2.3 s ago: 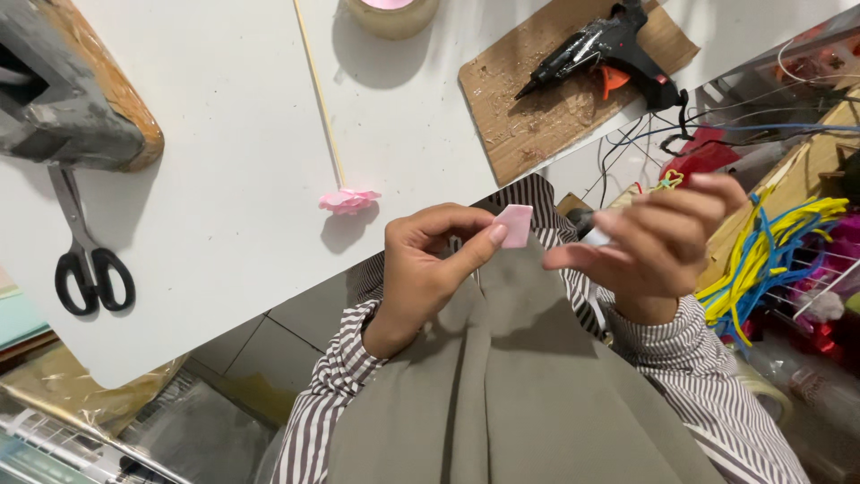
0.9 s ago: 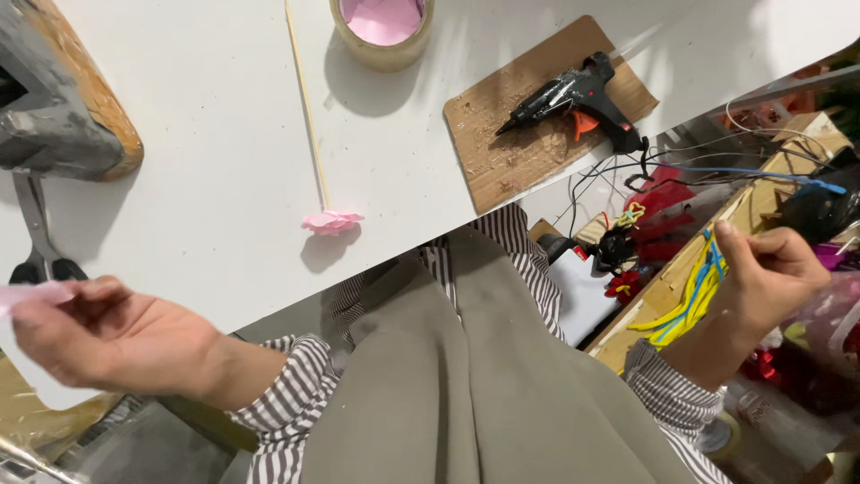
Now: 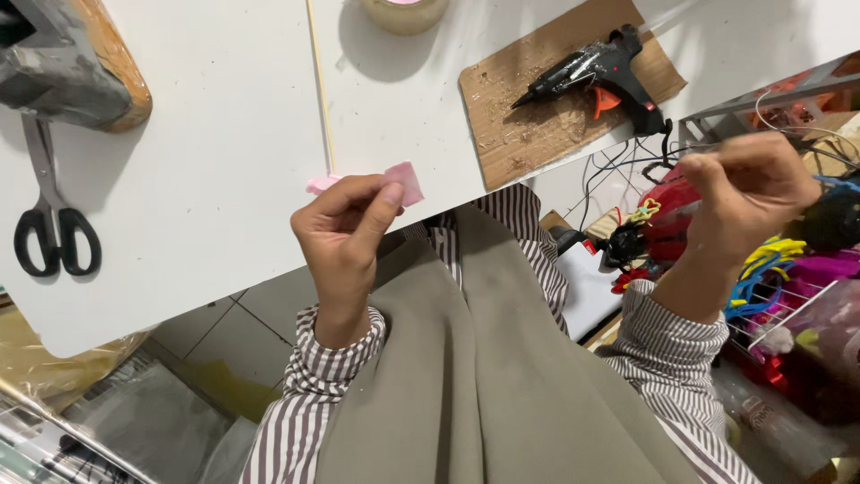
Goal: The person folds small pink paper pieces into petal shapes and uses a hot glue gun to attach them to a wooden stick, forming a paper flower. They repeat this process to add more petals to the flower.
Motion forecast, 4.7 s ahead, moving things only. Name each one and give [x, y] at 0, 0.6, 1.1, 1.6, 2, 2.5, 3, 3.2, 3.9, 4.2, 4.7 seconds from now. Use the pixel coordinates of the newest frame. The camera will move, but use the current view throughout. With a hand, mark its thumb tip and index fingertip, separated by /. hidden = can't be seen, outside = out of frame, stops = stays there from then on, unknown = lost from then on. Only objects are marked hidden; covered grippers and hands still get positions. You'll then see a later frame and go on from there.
folded pink petal: [404, 183] [436, 182] [430, 176] [461, 190] [475, 203] [479, 207] [483, 210] [482, 210] [211, 235] [216, 248] [208, 248]
pink flower on wooden stick: [325, 184] [325, 184] [325, 184] [325, 184] [325, 184] [325, 184] [325, 184] [325, 184] [325, 184] [325, 184] [375, 217]
black hot glue gun: [594, 70] [592, 72] [592, 132] [623, 220] [613, 222] [613, 217] [618, 200] [621, 194] [606, 50] [605, 59] [605, 59]
left hand: [394, 188]/[395, 188] [428, 187]/[427, 184] [418, 182]/[420, 181] [452, 194]/[451, 191] [467, 207]/[468, 203] [473, 211]/[474, 208] [476, 214]/[476, 211] [475, 215]/[476, 211] [208, 240]/[217, 240] [206, 255]/[214, 253] [199, 257]/[210, 252]
right hand: [687, 142]/[710, 162] [620, 100]/[641, 60] [607, 144]/[635, 123] [614, 249]/[613, 206] [601, 257]/[614, 215] [601, 250]/[619, 216] [607, 235]/[636, 213] [606, 230]/[634, 209] [617, 49]/[651, 67] [404, 117]/[346, 121] [325, 193]/[332, 177]

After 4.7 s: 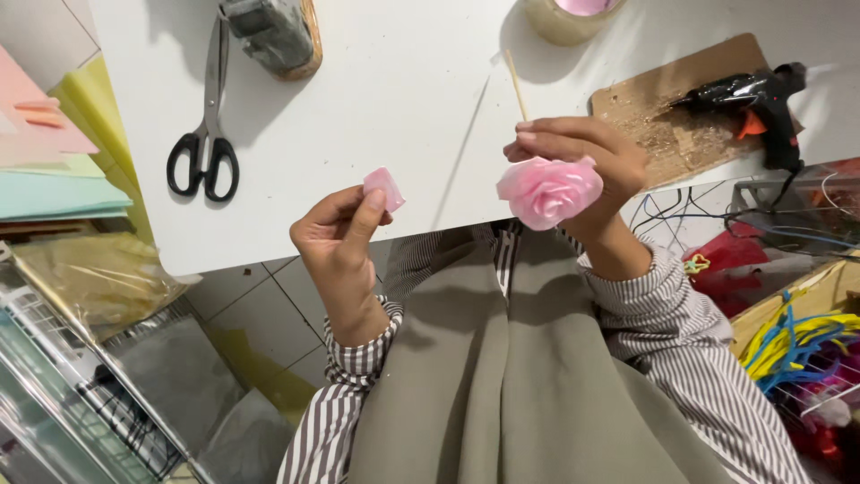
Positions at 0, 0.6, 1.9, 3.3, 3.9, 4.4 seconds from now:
folded pink petal: [384, 188] [543, 199] hidden hidden hidden hidden
pink flower on wooden stick: [548, 188] [604, 188] [638, 221] [612, 228] [632, 231] [619, 227]
left hand: [379, 194]/[380, 194] [550, 206]/[539, 199] [632, 272]/[620, 227] [590, 229]/[595, 229] [602, 269]/[582, 188] [597, 262]/[592, 264]
right hand: [509, 159]/[521, 145] [546, 147]/[561, 151] [611, 186]/[604, 181] [584, 188]/[585, 188] [599, 202]/[603, 187] [576, 189]/[584, 189]

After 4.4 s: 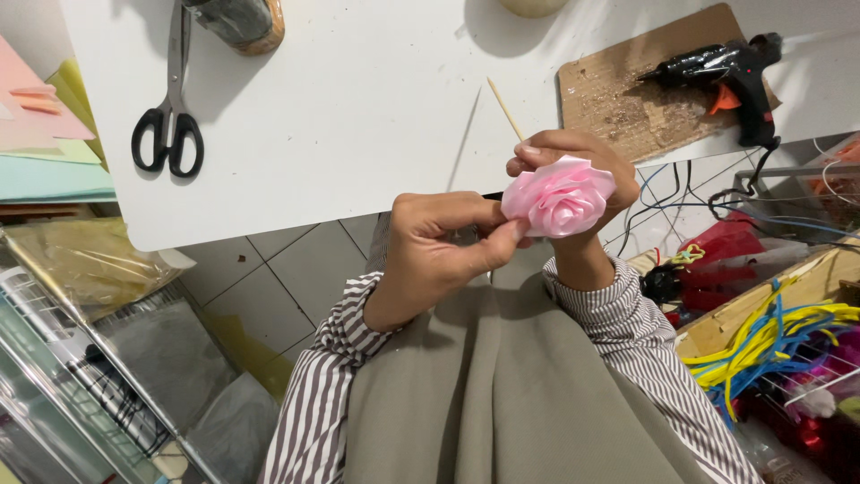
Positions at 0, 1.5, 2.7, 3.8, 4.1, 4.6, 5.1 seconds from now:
pink flower on wooden stick: [558, 198] [537, 186] [510, 193] [485, 109] [483, 112] [481, 134] [540, 187]
left hand: [524, 229]/[520, 232] [524, 231]/[519, 241] [471, 193]/[420, 93] [469, 130]/[451, 112] [475, 170]/[432, 99] [459, 158]/[459, 151] [367, 224]/[396, 226]
right hand: [519, 160]/[530, 161] [526, 158]/[502, 161] [494, 164]/[492, 166] [507, 171]/[493, 180] [497, 176]/[491, 182] [475, 192]/[482, 181] [563, 173]/[573, 196]

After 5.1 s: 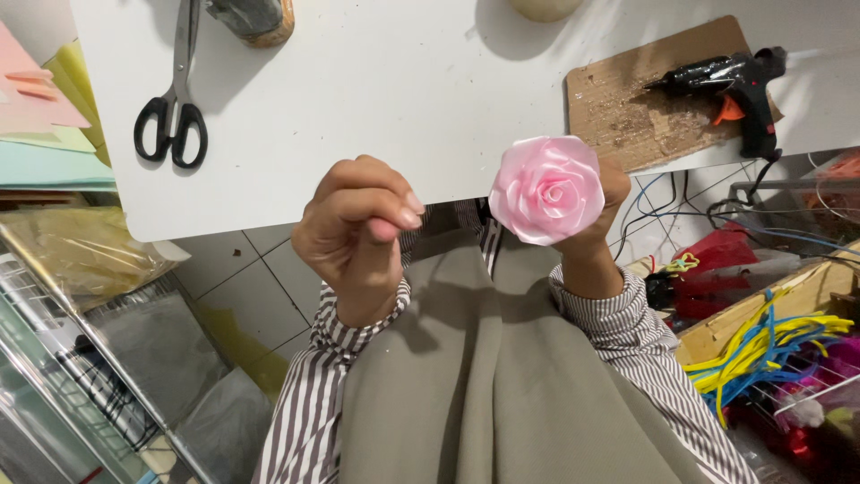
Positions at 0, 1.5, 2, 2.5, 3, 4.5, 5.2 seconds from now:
pink flower on wooden stick: [547, 190] [483, 199] [502, 174] [493, 189] [509, 161] [494, 188] [514, 172]
left hand: [384, 220]/[410, 223] [502, 204]/[490, 172] [493, 211]/[504, 170] [506, 227]/[496, 162] [465, 232]/[469, 139] [498, 249]/[482, 238] [475, 212]/[476, 203]
right hand: [570, 176]/[579, 200] [460, 194]/[476, 123] [522, 205]/[524, 194] [508, 215]/[524, 212] [534, 196]/[537, 190] [485, 216]/[461, 140] [459, 175]/[470, 145]

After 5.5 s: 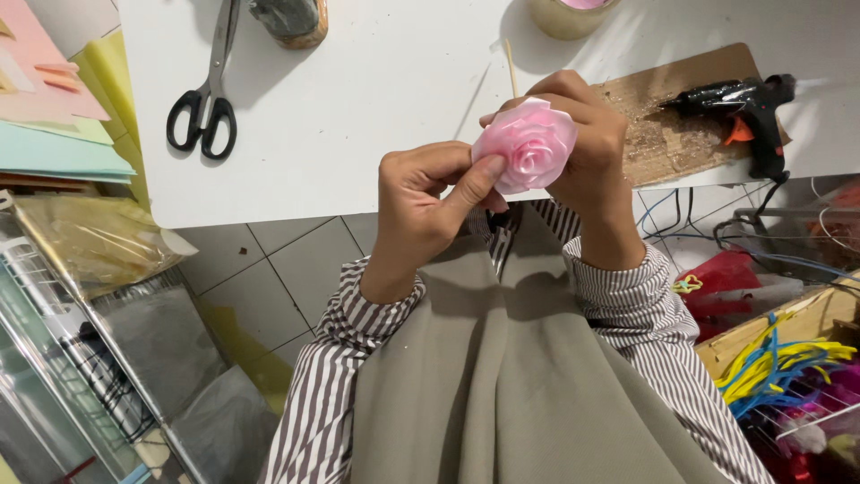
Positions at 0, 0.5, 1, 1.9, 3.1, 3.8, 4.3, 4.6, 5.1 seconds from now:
pink flower on wooden stick: [525, 147] [525, 144] [523, 146] [529, 144] [542, 154] [640, 174] [756, 164] outside outside
left hand: [500, 160]/[497, 199] [527, 200]/[520, 197] [535, 207]/[528, 187] [544, 219]/[545, 205] [501, 178]/[498, 166] [661, 186]/[681, 125] [794, 172]/[811, 138] [660, 89]/[655, 65] [477, 75]/[480, 80]
right hand: [484, 134]/[493, 123] [489, 119]/[500, 117] [492, 142]/[496, 113] [497, 170]/[505, 138] [492, 171]/[517, 151] [664, 127]/[613, 142] [783, 107]/[719, 88] outside outside

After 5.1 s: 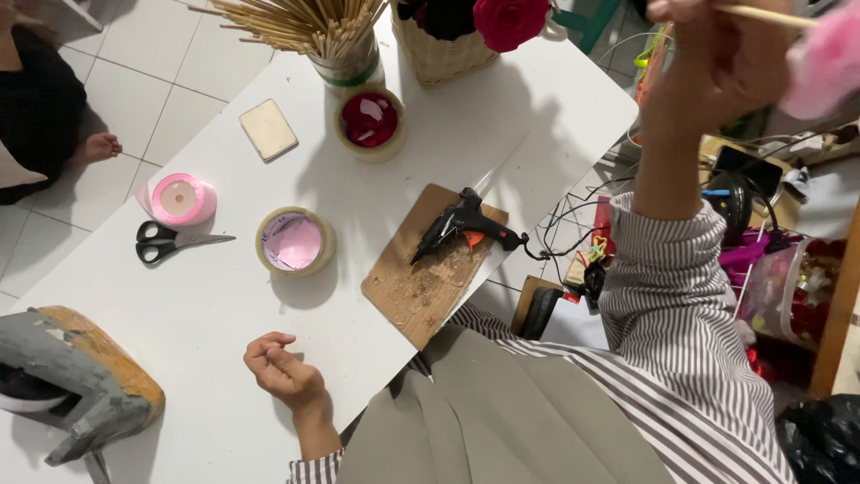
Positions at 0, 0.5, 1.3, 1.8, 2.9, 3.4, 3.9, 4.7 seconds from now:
pink flower on wooden stick: [825, 60] outside outside outside hidden hidden hidden hidden
left hand: [271, 352]/[277, 348] [269, 344]/[288, 344] [284, 328]/[281, 331] [281, 327]/[281, 331] [313, 329]/[305, 338] [262, 346]/[273, 335] [299, 222]/[306, 234] [287, 257]/[286, 259]
right hand: outside/[694, 4] outside outside outside/[566, 17] [626, 38]/[645, 33] [412, 325]/[407, 328] [458, 267]/[449, 267] [476, 243]/[484, 213]

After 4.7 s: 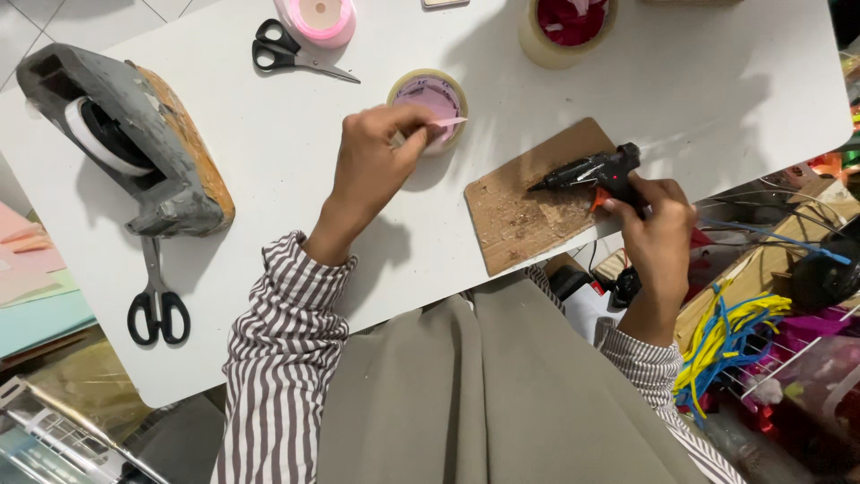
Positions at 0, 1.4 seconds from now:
black hot glue gun: [601, 172] [687, 244]
flat pink paper strip: [446, 122] [567, 282]
left hand: [440, 129]/[437, 132] [556, 287]/[546, 299]
right hand: [606, 203]/[631, 175] [620, 286]/[637, 266]

